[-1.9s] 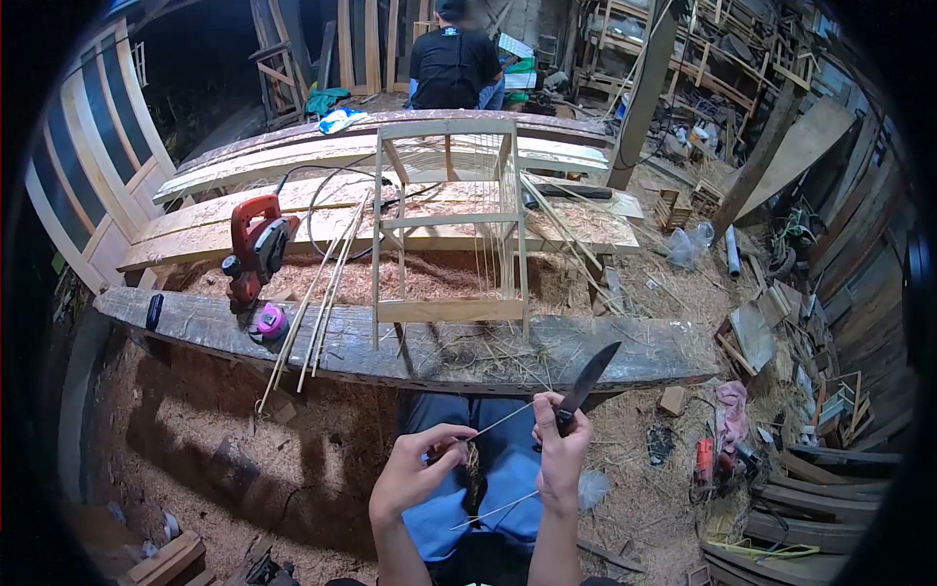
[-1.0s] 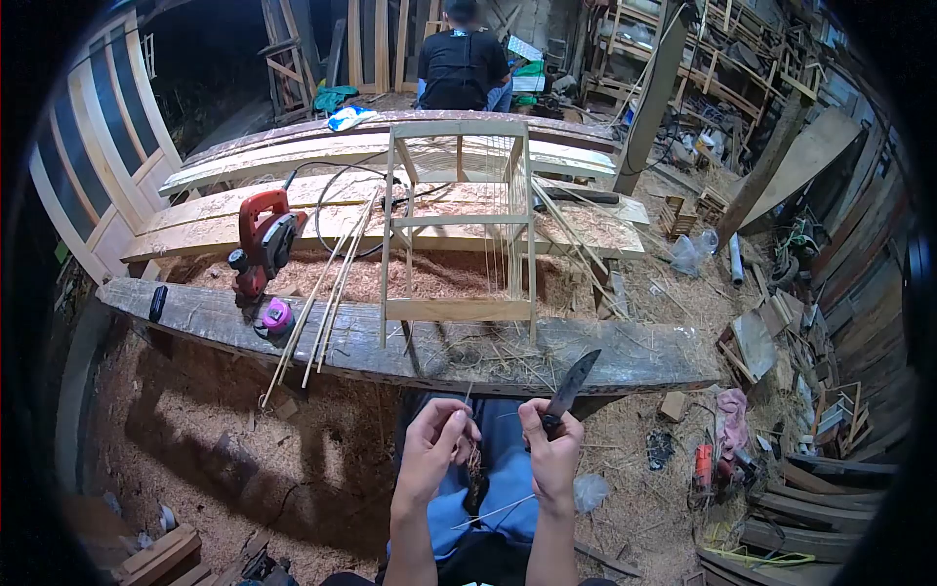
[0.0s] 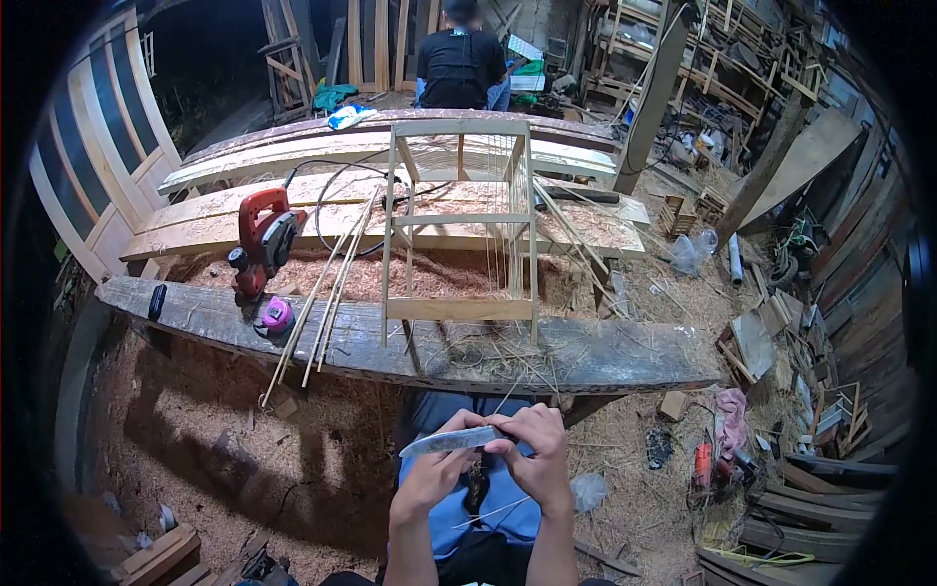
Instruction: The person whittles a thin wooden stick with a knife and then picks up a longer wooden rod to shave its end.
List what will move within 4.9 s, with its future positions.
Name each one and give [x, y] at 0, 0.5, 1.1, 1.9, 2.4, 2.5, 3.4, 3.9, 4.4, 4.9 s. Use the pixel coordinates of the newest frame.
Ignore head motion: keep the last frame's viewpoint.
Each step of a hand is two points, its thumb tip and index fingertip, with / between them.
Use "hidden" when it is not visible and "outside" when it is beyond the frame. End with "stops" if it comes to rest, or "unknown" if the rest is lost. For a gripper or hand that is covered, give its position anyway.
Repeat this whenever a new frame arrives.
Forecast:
knife with dark handle: [460, 439] [572, 389] [543, 385] [525, 400] [512, 393] [509, 393] [463, 427] [565, 393] [460, 427] [466, 434]
short thin wooden stick: [505, 398] [474, 397] [485, 396] [493, 404] [472, 400] [468, 400] [497, 403] [490, 377] [506, 385] [532, 371]
left hand: [479, 429]/[489, 422] [456, 421]/[462, 428] [461, 426]/[467, 433] [441, 405]/[437, 392] [477, 409]/[484, 405] [470, 408]/[478, 407] [481, 427]/[485, 422] [454, 414]/[462, 419] [472, 425]/[480, 406] [477, 436]/[485, 409]
right hand: [481, 444]/[491, 416] [582, 399]/[592, 391] [554, 395]/[560, 390] [510, 416]/[514, 416] [482, 421]/[478, 422] [480, 427]/[476, 426] [480, 436]/[496, 416] [573, 399]/[585, 395] [473, 437]/[490, 415] [479, 441]/[499, 418]

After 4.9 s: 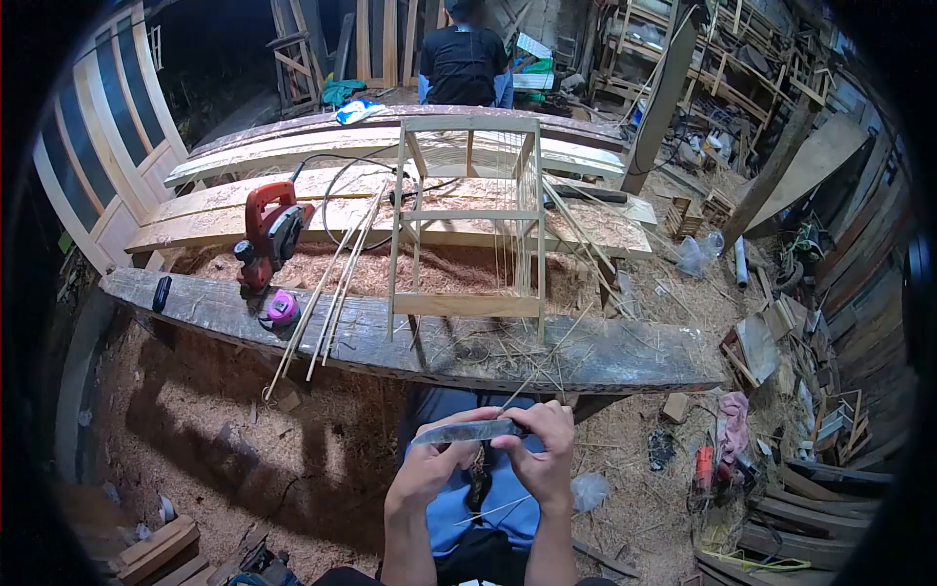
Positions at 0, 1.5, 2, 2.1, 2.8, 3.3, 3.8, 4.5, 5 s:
knife with dark handle: [471, 431] [518, 411] [570, 394] [534, 398] [485, 415] [513, 403] [584, 389] [508, 402] [629, 383]
short thin wooden stick: [539, 369] [514, 363] [475, 363] [486, 360] [508, 387] [525, 384] [575, 395] [518, 387] [471, 401]
left hand: [482, 433]/[491, 406] [463, 430]/[474, 410] [430, 416]/[441, 393] [438, 414]/[450, 393] [475, 432]/[483, 426] [477, 448]/[483, 439] [452, 444]/[452, 443] [492, 430]/[493, 446] [457, 426]/[460, 442]
right hand: [484, 438]/[504, 415] [526, 420]/[550, 404] [570, 401]/[586, 397] [536, 410]/[557, 399] [495, 429]/[513, 409] [519, 414]/[541, 398] [583, 397]/[596, 391] [520, 414]/[540, 396] [625, 392]/[622, 389]

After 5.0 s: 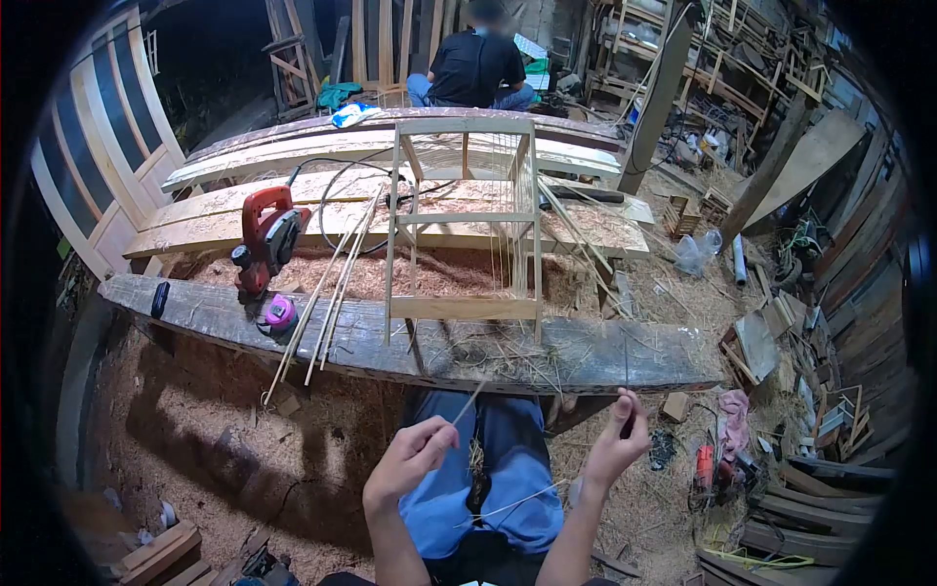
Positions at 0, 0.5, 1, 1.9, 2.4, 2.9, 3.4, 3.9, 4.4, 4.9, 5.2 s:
knife with dark handle: [627, 384] [536, 380] [523, 373] [520, 373] [571, 377] [652, 371] [642, 357] [507, 355] [380, 368] [356, 379] [357, 378]
short thin wooden stick: [468, 404] [466, 389] [454, 379] [463, 375] [576, 375] [592, 328] [603, 352] stops
left hand: [454, 429]/[458, 445] [474, 418]/[487, 410] [463, 408]/[476, 397] [469, 413]/[482, 401] [539, 426]/[538, 401] [580, 362]/[573, 367] [575, 354]/[569, 358] [435, 384]/[431, 377] [298, 392]/[293, 387] [311, 376]/[313, 376] [302, 376]/[317, 388]
right hand: [623, 393]/[620, 390] [528, 397]/[534, 385] [522, 397]/[523, 386] [518, 398]/[519, 388] [541, 394]/[536, 397] [628, 378]/[628, 380] [626, 369]/[623, 369] [497, 391]/[499, 377] [378, 400]/[391, 378] [355, 407]/[369, 388] [357, 407]/[369, 388]

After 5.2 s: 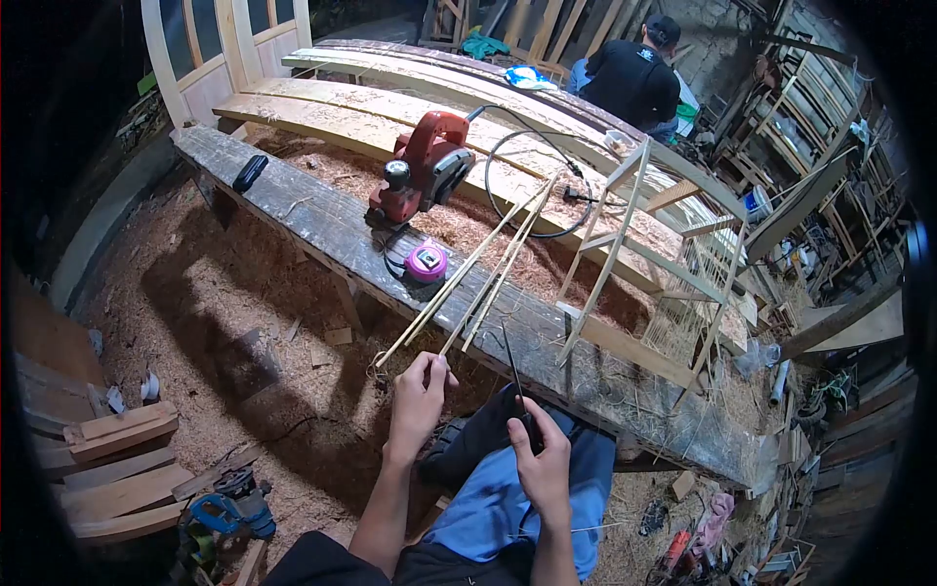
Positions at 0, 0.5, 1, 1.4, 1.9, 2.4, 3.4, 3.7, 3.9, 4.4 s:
knife with dark handle: [517, 384] [525, 384] [535, 373] [538, 372] [551, 381] [643, 411] [732, 453] [736, 454] [732, 454] [720, 458]
long wooden rod: [507, 268] [507, 268] [507, 268] [516, 266] [539, 288] [627, 402] [722, 355] [729, 355] [725, 359] [719, 366]
left hand: [440, 352]/[445, 367] [433, 356]/[444, 369] [473, 369]/[461, 359] [464, 337]/[472, 357] [464, 406]/[478, 426] [555, 472]/[558, 482] [696, 445]/[694, 446] [688, 447]/[686, 458] [682, 444]/[674, 461] [671, 442]/[661, 468]
right hand: [511, 417]/[522, 396] [520, 421]/[530, 400] [526, 409]/[544, 382] [529, 409]/[546, 382] [534, 413]/[544, 394] [611, 437]/[604, 433] [717, 460]/[709, 466] [726, 465]/[721, 465] [720, 464]/[713, 469] [708, 466]/[702, 472]

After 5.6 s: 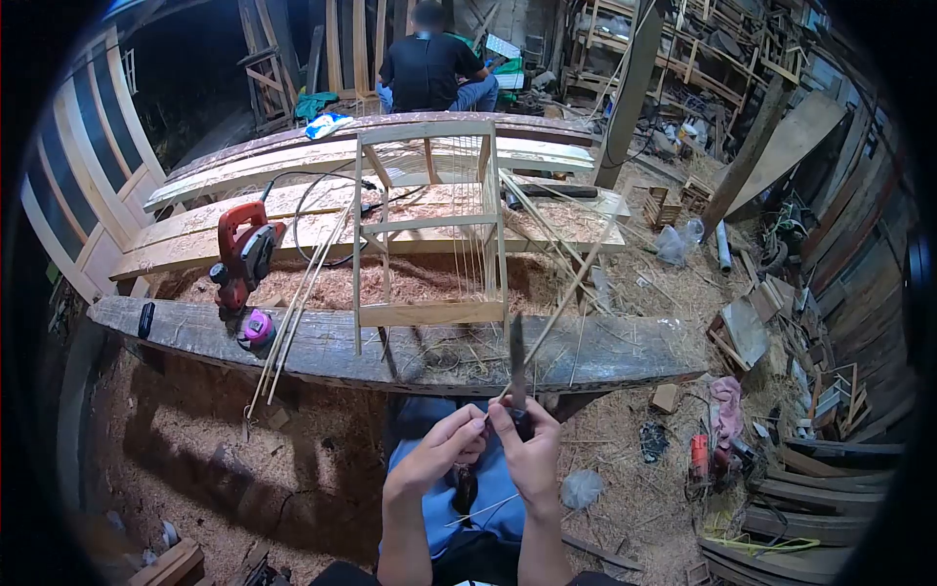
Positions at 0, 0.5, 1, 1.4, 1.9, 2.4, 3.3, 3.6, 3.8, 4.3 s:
knife with dark handle: [518, 374] [544, 372] [453, 402] [448, 416] [461, 435] [472, 437] [567, 380] [510, 394] [505, 393] [500, 397]
long wooden rod: [556, 315] [567, 313] [511, 259] [537, 273] [570, 284] [577, 292] [504, 263] [463, 253] [439, 264] [439, 262]
left hand: [483, 414]/[485, 433] [488, 426]/[488, 445] [458, 405]/[472, 405] [470, 416]/[484, 416] [475, 431]/[485, 417] [490, 435]/[496, 422] [452, 405]/[461, 427] [449, 396]/[466, 413] [444, 394]/[460, 390] [427, 395]/[442, 412]
right hand: [494, 402]/[494, 401] [515, 398]/[505, 398] [470, 417]/[479, 407] [472, 423]/[482, 406] [484, 431]/[485, 412] [498, 430]/[504, 409] [582, 386]/[589, 381] [531, 403]/[543, 390] [528, 402]/[541, 388] [521, 406]/[537, 392]

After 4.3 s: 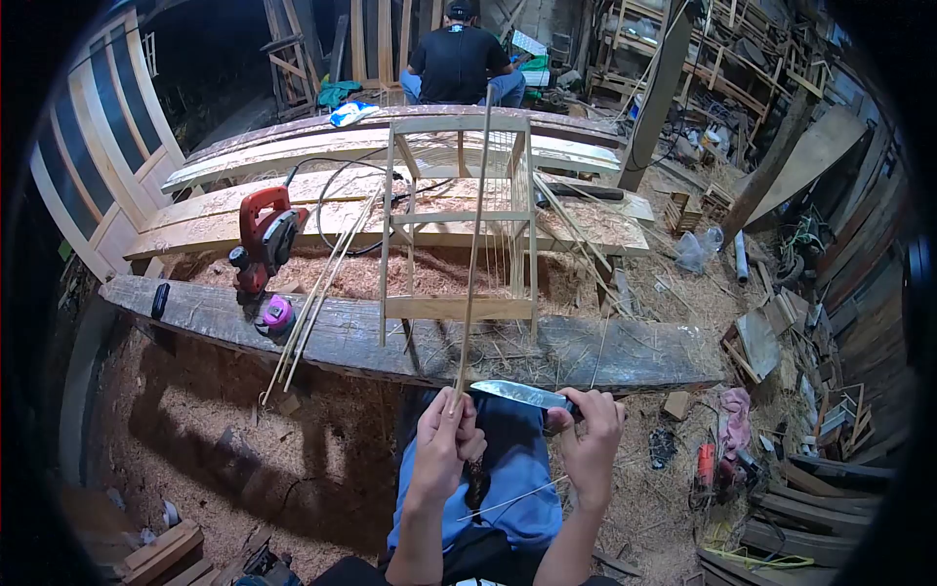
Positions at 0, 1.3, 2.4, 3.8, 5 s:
knife with dark handle: [526, 396] [549, 390] [512, 399] [626, 371] [515, 391]
long wooden rod: [474, 256] [611, 324] [553, 310] [601, 346] [515, 306]
left hand: [455, 391]/[469, 409] [530, 422]/[522, 444] [508, 412]/[522, 426] [533, 435]/[533, 455] [493, 422]/[507, 424]
right hand: [547, 405]/[562, 392] [570, 398]/[583, 384] [534, 410]/[547, 386] [636, 382]/[640, 376] [535, 400]/[544, 384]

